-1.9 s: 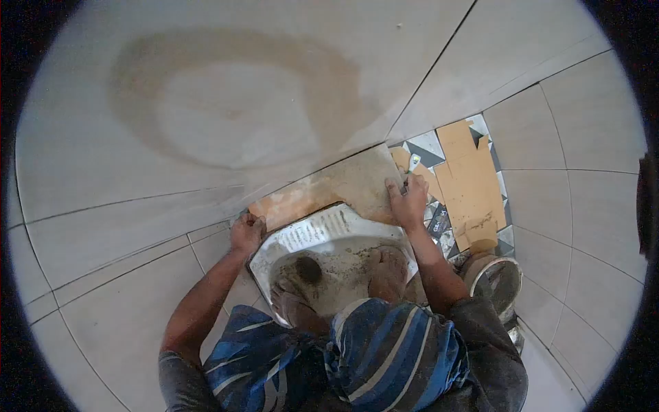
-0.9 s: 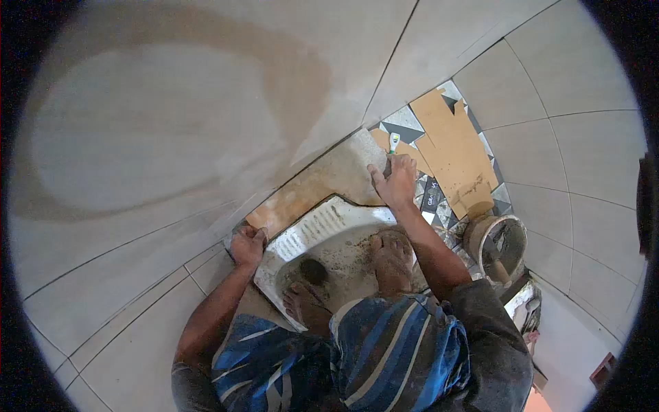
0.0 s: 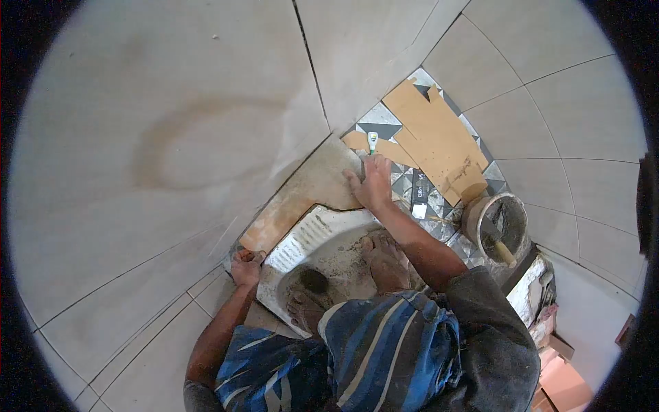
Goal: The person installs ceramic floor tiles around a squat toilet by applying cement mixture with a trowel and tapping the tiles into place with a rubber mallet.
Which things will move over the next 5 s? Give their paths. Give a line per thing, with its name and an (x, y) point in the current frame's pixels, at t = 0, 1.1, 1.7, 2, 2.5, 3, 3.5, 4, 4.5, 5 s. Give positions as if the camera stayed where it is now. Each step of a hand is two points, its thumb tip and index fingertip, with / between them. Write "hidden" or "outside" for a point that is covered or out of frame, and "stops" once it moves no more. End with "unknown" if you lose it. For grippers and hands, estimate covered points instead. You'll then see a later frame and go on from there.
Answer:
left hand: (263, 254)/(251, 253) (263, 260)/(257, 262) (263, 260)/(257, 261) (262, 259)/(259, 263) (260, 259)/(257, 263) (259, 260)/(256, 262) (258, 271)/(255, 269) (242, 263)/(241, 262) (239, 265)/(237, 265) (225, 295)/(225, 291)
right hand: (349, 174)/(364, 156) (376, 184)/(381, 179) (375, 184)/(380, 178) (375, 184)/(379, 177) (376, 185)/(377, 176) (374, 187)/(377, 179) (421, 257)/(423, 247) (441, 281)/(441, 282) (439, 284)/(437, 286) (504, 266)/(497, 265)

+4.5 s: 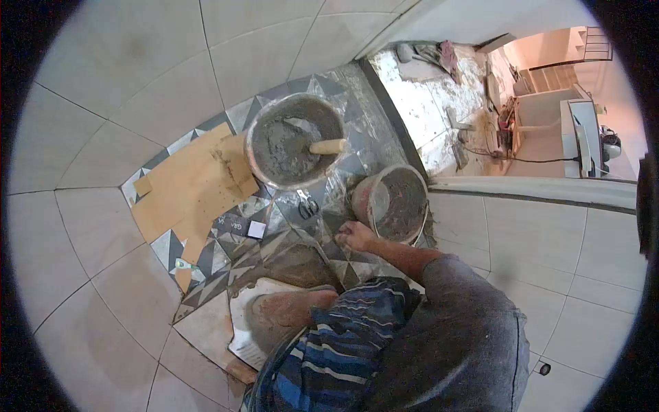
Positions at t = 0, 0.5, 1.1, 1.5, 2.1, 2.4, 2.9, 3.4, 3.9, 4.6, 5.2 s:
white rubber mallet: (408, 53) (408, 53) (408, 53) (408, 53) (408, 53) (408, 53) (407, 53) (431, 58) (530, 30) (541, 15) (510, 58)
left hand: (273, 397)/(275, 394) outside unknown
right hand: (336, 237)/(342, 230) (307, 233)/(311, 221) (610, 139)/(594, 143) (522, 80)/(514, 86) (449, 99)/(447, 104) (421, 73)/(419, 68) (409, 61)/(409, 55) (434, 61)/(432, 59) (540, 45)/(524, 27) (547, 30)/(532, 19) (504, 55)/(499, 47)

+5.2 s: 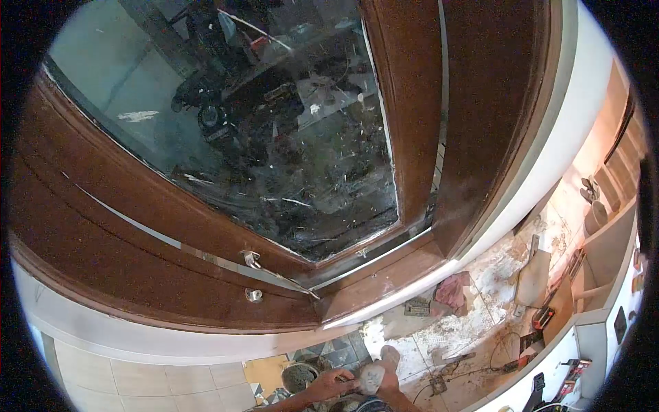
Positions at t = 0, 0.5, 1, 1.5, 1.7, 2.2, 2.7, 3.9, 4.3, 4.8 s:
white rubber mallet: (371, 378) (395, 367) (376, 369) (331, 373) (321, 372) (255, 399) outside outside stops
left hand: (358, 383)/(352, 380) (349, 382)/(339, 385) (302, 402)/(299, 401) (261, 406)/(266, 404) (244, 411)/(249, 410) outside outside stops
right hand: (370, 375)/(372, 366) (382, 365)/(386, 362) (366, 366)/(370, 361) (330, 376)/(331, 368) (328, 373)/(328, 366) (263, 403)/(267, 400) outside outside stops

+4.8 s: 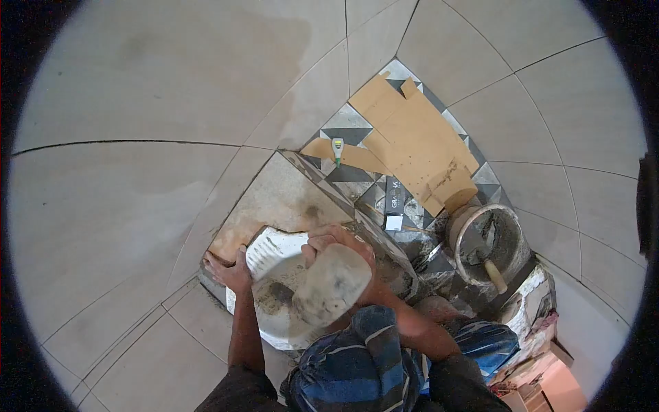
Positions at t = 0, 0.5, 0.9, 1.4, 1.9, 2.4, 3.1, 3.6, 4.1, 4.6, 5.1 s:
white rubber mallet: (332, 280) (300, 275) (296, 272) (294, 264) (284, 254) (302, 259) (349, 182) (286, 198) (286, 191) (275, 207) (267, 198)
left hand: (242, 248)/(205, 252) (242, 248)/(206, 253) (241, 248)/(206, 253) (242, 249)/(206, 253) (243, 249)/(206, 252) (244, 247)/(205, 253) (220, 278)/(208, 276) (223, 271)/(213, 270) stops
right hand: (308, 254)/(315, 244) (297, 268)/(297, 236) (297, 260)/(290, 231) (294, 252)/(290, 227) (281, 254)/(280, 229) (275, 239)/(274, 235) (354, 217)/(359, 207) (313, 221)/(314, 205) (316, 219)/(316, 199) (298, 221)/(299, 203) (294, 218)/(296, 200)

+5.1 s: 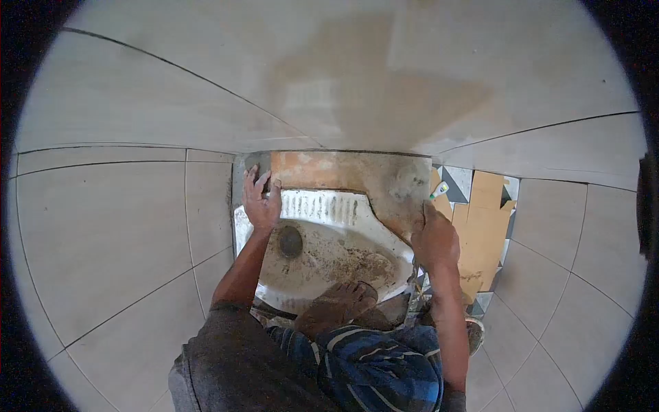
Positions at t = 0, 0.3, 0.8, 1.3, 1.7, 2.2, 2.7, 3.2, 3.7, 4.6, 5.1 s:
white rubber mallet: (410, 186) (413, 185) (409, 188) (396, 187) (391, 185) (379, 178) (374, 175) (367, 175) (364, 176) (402, 195) (414, 181)
left hand: (276, 185)/(269, 173) (277, 185)/(268, 173) (280, 183)/(270, 169) (281, 183)/(269, 169) (275, 182)/(266, 170) (274, 181)/(268, 175) (273, 182)/(268, 175) (281, 183)/(269, 171) (281, 183)/(268, 173) (321, 191)/(310, 169) (378, 198)/(382, 169)
right hand: (420, 224)/(426, 211) (421, 223)/(427, 210) (407, 228)/(419, 201) (399, 225)/(408, 202) (395, 221)/(403, 200) (387, 220)/(393, 198) (383, 216)/(389, 193) (382, 217)/(387, 196) (377, 216)/(382, 194) (403, 233)/(415, 214) (407, 230)/(423, 204)

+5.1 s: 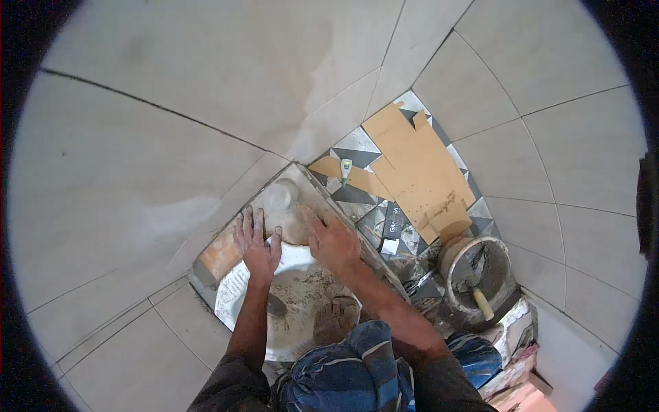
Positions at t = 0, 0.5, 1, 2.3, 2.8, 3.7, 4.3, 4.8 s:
white rubber mallet: (282, 199) (284, 199) (281, 198) (274, 202) (273, 205) (375, 206) (371, 216) (379, 211)
right hand: (314, 237)/(305, 209) (315, 238)/(310, 211) (315, 238)/(308, 210) (305, 241)/(301, 214) (305, 243)/(301, 214) (384, 238)/(386, 222) (386, 246)/(387, 230) (393, 245)/(393, 228)

